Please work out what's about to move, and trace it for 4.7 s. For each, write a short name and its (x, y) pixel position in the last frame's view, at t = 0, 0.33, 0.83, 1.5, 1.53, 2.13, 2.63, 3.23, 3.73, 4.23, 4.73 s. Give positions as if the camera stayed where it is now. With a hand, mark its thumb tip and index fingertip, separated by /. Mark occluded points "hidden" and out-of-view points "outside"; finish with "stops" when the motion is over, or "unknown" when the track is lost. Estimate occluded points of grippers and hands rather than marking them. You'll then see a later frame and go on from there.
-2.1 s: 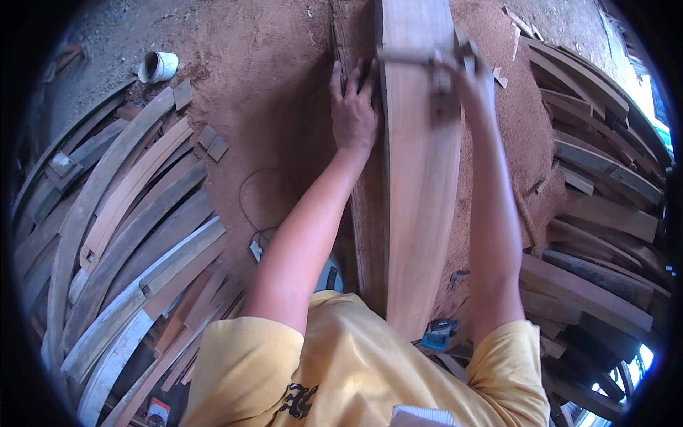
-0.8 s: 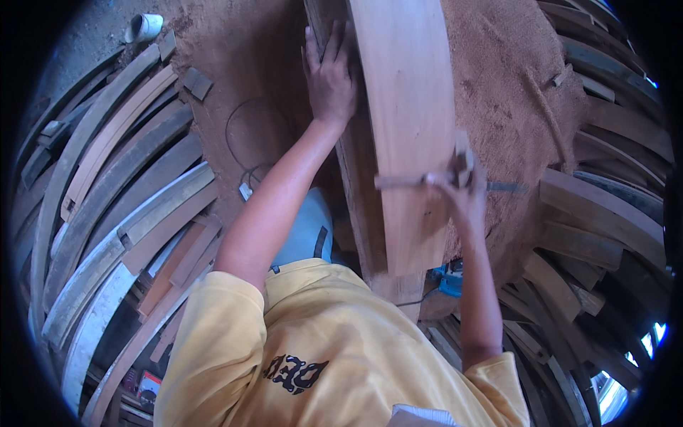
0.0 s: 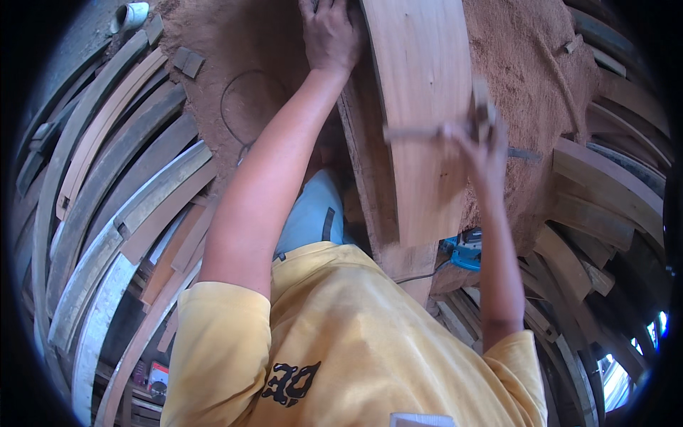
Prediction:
curved light wooden plank: (419, 37) (419, 37) (419, 37) (419, 37) (419, 37) (419, 37) (419, 37) (419, 37) (419, 37) (411, 30) (355, 3)
wooden marking gauge: (467, 126) (466, 145) (462, 171) (457, 205) (457, 205) (448, 201) (462, 22) outside (478, 232) (472, 226) (472, 226)
left hand: (348, 3)/outside outside (374, 102)/(368, 64) (375, 93)/(368, 57) (376, 95)/(368, 59) (370, 95)/(365, 60) (379, 133)/(375, 99) (367, 145)/(369, 98) (295, 119)/(292, 82) (286, 167)/(265, 133) (278, 138)/(240, 79)
right hand: (439, 130)/(480, 105) (439, 15)/(458, 10) (441, 183)/(477, 155) (437, 220)/(472, 194) (438, 214)/(473, 187) (434, 217)/(467, 191) (431, 14)/(471, 9) outside (509, 226)/(503, 228) (401, 172)/(456, 171) (352, 221)/(372, 197)

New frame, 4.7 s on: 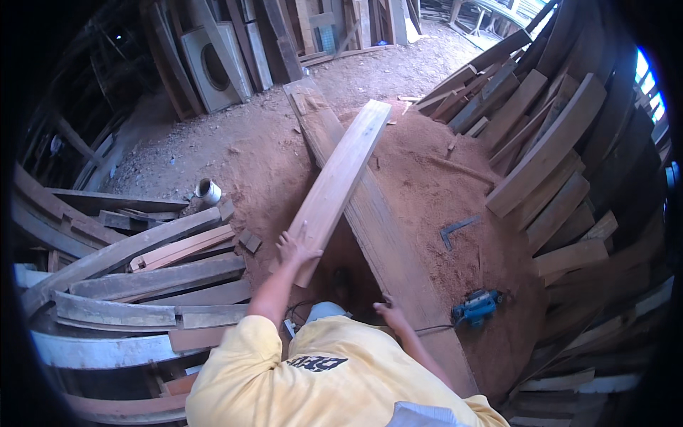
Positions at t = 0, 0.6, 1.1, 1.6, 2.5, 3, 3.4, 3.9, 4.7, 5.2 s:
curved light wooden plank: (341, 181) (348, 169) (341, 166) (338, 169) (349, 186) (356, 197) (359, 202) (347, 207) (349, 207) (375, 197)
thin wooden stick: (479, 263) (479, 263) (479, 263) (479, 263) (479, 263) (479, 263) (479, 263) (476, 274) (423, 297) (403, 292)
left hand: (319, 254)/(300, 222) (319, 186)/(297, 173) (326, 165)/(312, 153) (328, 157)/(308, 145) (343, 158)/(321, 145) (358, 170)/(355, 157) (353, 174)/(353, 159) (351, 172)/(353, 155) (360, 169)/(360, 153) (358, 241)/(401, 238)
right hand: (373, 305)/(384, 293) (411, 259)/(429, 236) (382, 217)/(392, 179) (372, 235)/(385, 198) (362, 248)/(382, 214) (405, 248)/(410, 262) (404, 252)/(408, 265) (479, 267)/(477, 268) (390, 313)/(398, 313) (379, 316)/(387, 315)

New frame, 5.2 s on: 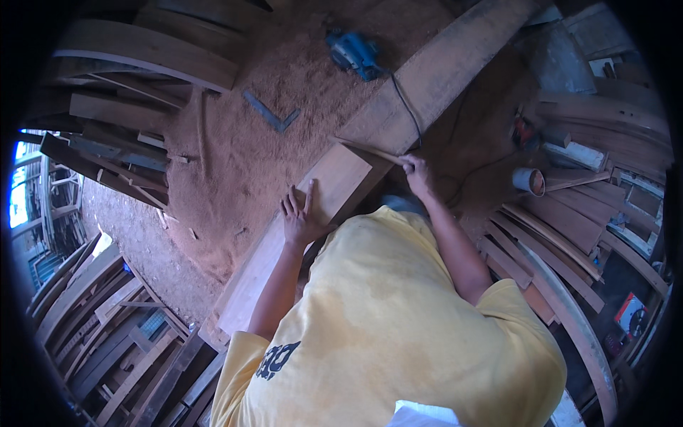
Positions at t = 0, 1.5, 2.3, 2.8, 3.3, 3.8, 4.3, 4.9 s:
curved light wooden plank: (280, 237) (291, 226) (285, 241) (289, 243) (294, 234) (302, 229) stops
thin wooden stick: (369, 151) (354, 138) (354, 138) (354, 138) (354, 138) hidden hidden hidden
left hand: (334, 226)/(310, 181) (333, 226)/(315, 187) (340, 211)/(300, 190) (322, 203)/(287, 200) (331, 164)/(300, 160) (365, 148)/(340, 154) (400, 99)/(390, 101) (376, 96)/(364, 105)
right hand: (405, 165)/(400, 156) (406, 159)/(404, 150) (473, 186)/(470, 180) (478, 178)/(477, 174) (486, 236)/(487, 232) (509, 166)/(510, 169) (518, 144)/(514, 148) (539, 135)/(542, 139)

